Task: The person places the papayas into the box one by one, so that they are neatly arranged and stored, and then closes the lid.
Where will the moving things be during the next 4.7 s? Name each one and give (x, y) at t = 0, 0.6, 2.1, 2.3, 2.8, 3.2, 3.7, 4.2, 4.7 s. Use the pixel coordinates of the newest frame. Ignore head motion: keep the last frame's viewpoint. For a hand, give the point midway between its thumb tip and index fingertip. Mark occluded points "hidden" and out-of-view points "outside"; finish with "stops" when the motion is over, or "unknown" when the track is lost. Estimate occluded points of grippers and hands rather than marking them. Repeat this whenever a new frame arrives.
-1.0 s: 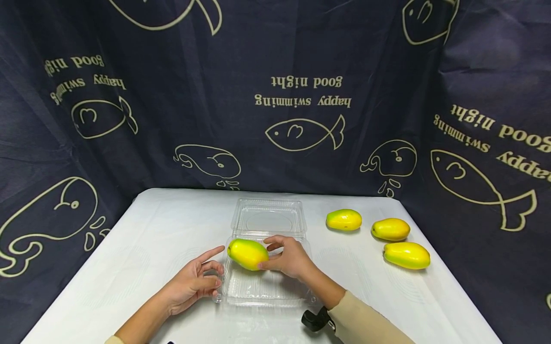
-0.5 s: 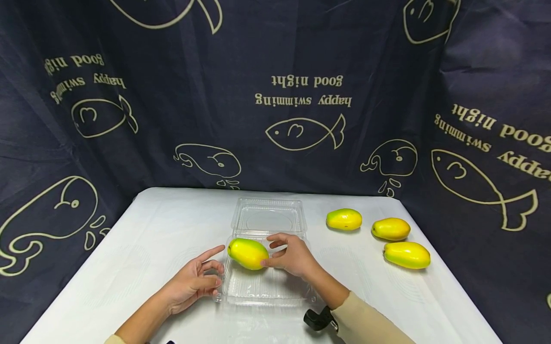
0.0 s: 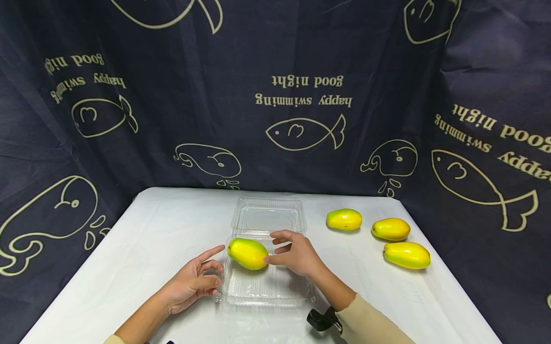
right hand: (267, 250) (272, 247) (311, 245) (318, 244) (337, 244) (352, 245) (368, 244) (382, 245) (398, 245)

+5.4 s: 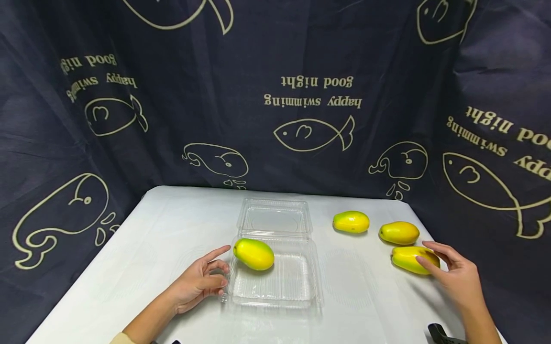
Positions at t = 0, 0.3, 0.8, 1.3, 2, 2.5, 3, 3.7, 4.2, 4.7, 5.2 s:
right hand: (424, 252) (426, 255) (427, 259) (428, 259) (426, 258) (426, 259) (426, 259) (424, 260) (423, 260) (423, 263) (421, 264)

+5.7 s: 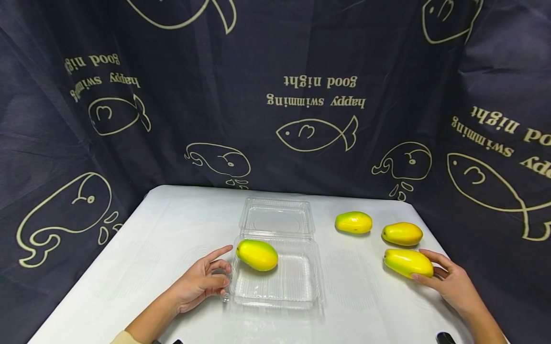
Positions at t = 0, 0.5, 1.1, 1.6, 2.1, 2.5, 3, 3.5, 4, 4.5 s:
yellow-green papaya: (408, 264) (403, 265) (398, 265) (394, 264) (391, 262) (387, 262) (384, 261) (379, 260) (375, 260) (370, 261)
right hand: (419, 265) (413, 266) (408, 266) (404, 264) (402, 264) (399, 263) (395, 262) (390, 262) (385, 262) (380, 263)

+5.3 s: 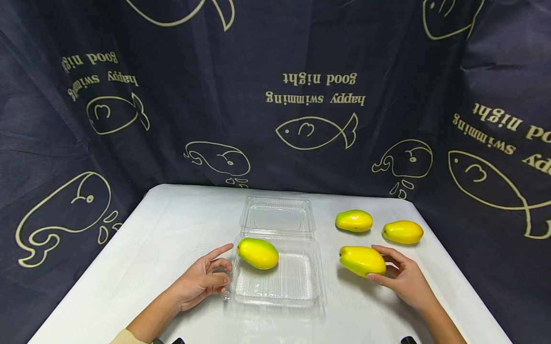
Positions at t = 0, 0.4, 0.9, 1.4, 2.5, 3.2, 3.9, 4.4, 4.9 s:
yellow-green papaya: (362, 261) (360, 262) (358, 262) (356, 260) (347, 256) (341, 254) (335, 252) (332, 250) (327, 250)
right hand: (372, 262) (371, 263) (368, 264) (365, 262) (356, 259) (350, 256) (344, 255) (342, 253) (336, 252)

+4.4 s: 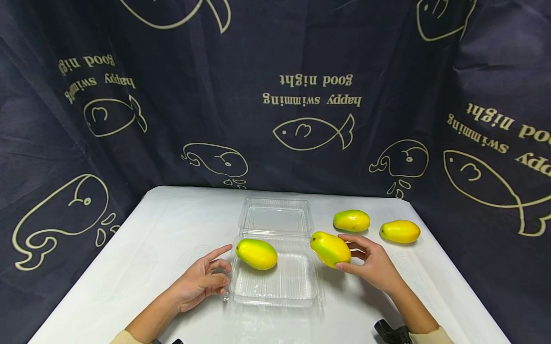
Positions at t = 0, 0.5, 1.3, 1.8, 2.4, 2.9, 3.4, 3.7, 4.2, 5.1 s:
yellow-green papaya: (330, 249) (325, 249) (317, 249) (312, 247) (305, 246) (302, 246) (298, 246) (295, 247) (293, 248) (292, 251)
right hand: (339, 252) (334, 252) (326, 250) (321, 249) (313, 249) (309, 249) (306, 248) (303, 248) (299, 249) (297, 253)

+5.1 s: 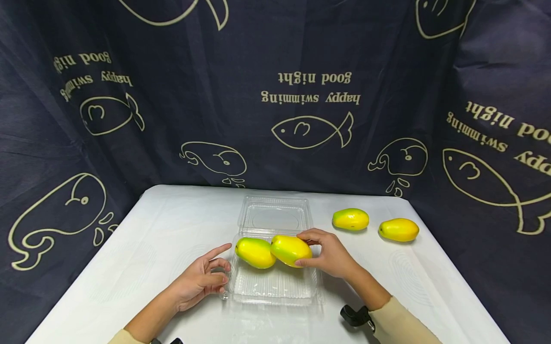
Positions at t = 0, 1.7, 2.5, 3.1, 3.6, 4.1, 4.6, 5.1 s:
right hand: (296, 252) (296, 255) (296, 256) (296, 255) (298, 252) (300, 250) (307, 247) (315, 243)

